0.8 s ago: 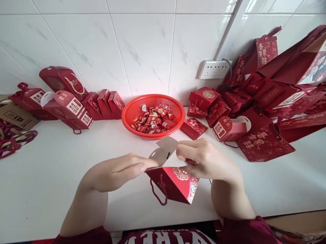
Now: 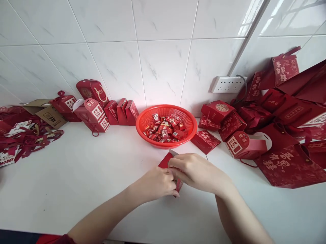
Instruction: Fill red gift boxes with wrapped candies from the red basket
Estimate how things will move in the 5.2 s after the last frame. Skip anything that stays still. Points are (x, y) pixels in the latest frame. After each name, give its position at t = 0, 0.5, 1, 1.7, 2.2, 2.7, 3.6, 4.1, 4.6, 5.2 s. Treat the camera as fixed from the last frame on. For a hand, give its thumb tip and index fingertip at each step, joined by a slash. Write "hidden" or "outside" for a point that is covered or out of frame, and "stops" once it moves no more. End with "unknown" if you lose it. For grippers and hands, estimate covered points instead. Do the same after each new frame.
red gift box with round gold emblem: (172, 169) (170, 165) (172, 172) (170, 165) stops
red snack packet with yellow characters: hidden hidden hidden hidden hidden (174, 127) (169, 133) (168, 136) (163, 126) (164, 133)
left hand: (179, 197)/(170, 190) (176, 188)/(170, 188) (169, 178)/(169, 174) (157, 162)/(157, 153) (153, 159)/(156, 151) (149, 152)/(149, 144) (161, 139)/(168, 137) (161, 138)/(161, 139) (162, 134)/(162, 130) (159, 133)/(159, 138)
right hand: (173, 169)/(178, 176) (179, 178)/(177, 180) (176, 188)/(176, 182) (184, 156)/(181, 158) (175, 134)/(178, 132) (174, 134)/(175, 118) (176, 136)/(170, 122) (171, 138)/(172, 117) (171, 130)/(169, 133) (172, 135)/(172, 141)

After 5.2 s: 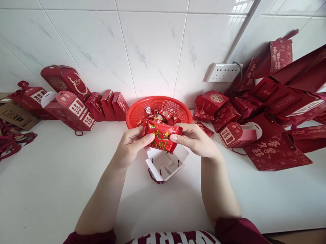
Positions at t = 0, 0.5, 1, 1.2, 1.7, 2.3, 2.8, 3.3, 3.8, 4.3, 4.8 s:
red snack packet with yellow characters: (161, 136) (162, 137) (165, 133) (165, 132) (167, 162) (163, 168) stops
small red and gold wrapped candy: hidden hidden hidden hidden hidden hidden hidden hidden (170, 124) (164, 130) (163, 129)
left hand: (154, 135)/(155, 139) (148, 135)/(148, 148) (151, 137)/(149, 149) (151, 136)/(149, 146) (155, 141)/(156, 141) (152, 161)/(156, 139) (157, 160)/(158, 159) (159, 158)/(159, 165) (162, 138)/(161, 140) (157, 130)/(159, 137) (157, 132)/(156, 141)
right hand: (170, 137)/(170, 142) (174, 136)/(172, 142) (181, 125)/(182, 138) (181, 124)/(185, 138) (173, 151)/(173, 158) (166, 153)/(164, 153) (163, 129)/(165, 126) (160, 128)/(161, 125) (178, 120)/(172, 119) (172, 125)/(168, 122) (170, 124)/(167, 122)

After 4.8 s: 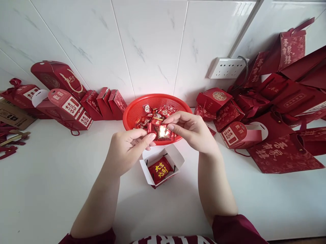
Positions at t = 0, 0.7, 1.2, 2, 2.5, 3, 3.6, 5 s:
red gift box with round gold emblem: (161, 167) (161, 167) (161, 167) (161, 167) (161, 167) (161, 167) (161, 167) (167, 174)
small red and gold wrapped candy: (161, 132) (161, 135) (160, 136) (163, 145) (160, 145) (157, 145) (168, 158) hidden
left hand: (154, 136)/(153, 145) (155, 143)/(151, 151) (155, 142)/(150, 151) (146, 141)/(150, 148) (143, 141)/(146, 150) (138, 138)/(144, 143) (144, 141)/(145, 141) (161, 167)/(164, 158)
right hand: (169, 126)/(165, 124) (166, 129)/(164, 127) (169, 125)/(173, 133) (177, 149)/(175, 143) (174, 146)/(171, 149) (172, 145)/(166, 133) (171, 149)/(168, 154) (174, 180)/(172, 164)

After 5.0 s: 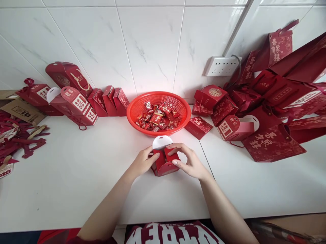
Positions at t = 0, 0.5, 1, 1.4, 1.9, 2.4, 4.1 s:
red gift box with round gold emblem: (166, 159) (167, 162) (168, 161) (168, 162) (165, 162) (162, 163) (46, 84)
left hand: (161, 153)/(164, 147) (161, 162)/(166, 153) (168, 174)/(171, 155) (163, 169)/(171, 155) (157, 156)/(165, 149) (159, 177)/(156, 154) (68, 99)/(34, 99)
right hand: (171, 161)/(169, 148) (174, 158)/(172, 146) (175, 157)/(172, 155) (173, 160)/(170, 154) (167, 174)/(161, 160) (164, 173)/(158, 160) (159, 177)/(154, 175)

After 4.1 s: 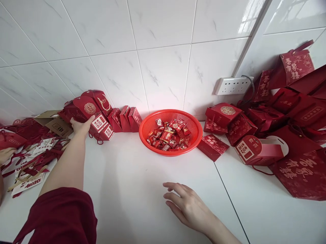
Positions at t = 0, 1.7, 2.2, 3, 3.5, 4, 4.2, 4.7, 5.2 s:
red gift box with double happiness label: (260, 150) (260, 150) (260, 150) (264, 150) (263, 155) (190, 197) (180, 172) (177, 183) (176, 182)
right hand: (171, 202)/(165, 199) (168, 201)/(165, 201) (168, 202)/(166, 199) (260, 141)/(261, 135) (278, 148)/(275, 146) (190, 180)/(188, 185) (180, 190)/(184, 195) (197, 176)/(198, 184) (185, 173)/(195, 180)

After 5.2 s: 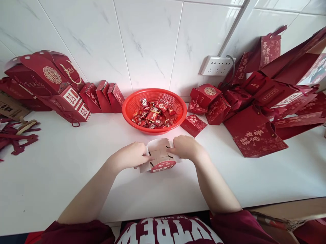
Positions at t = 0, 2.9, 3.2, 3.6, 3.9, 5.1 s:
red gift box with double happiness label: (160, 157) (155, 157) (150, 155) (147, 155) (145, 155) (139, 158)
right hand: (169, 148)/(177, 153) (164, 150)/(167, 154) (166, 135)/(169, 140) (166, 115)/(168, 117) (156, 120)/(157, 116) (163, 142)/(163, 148)

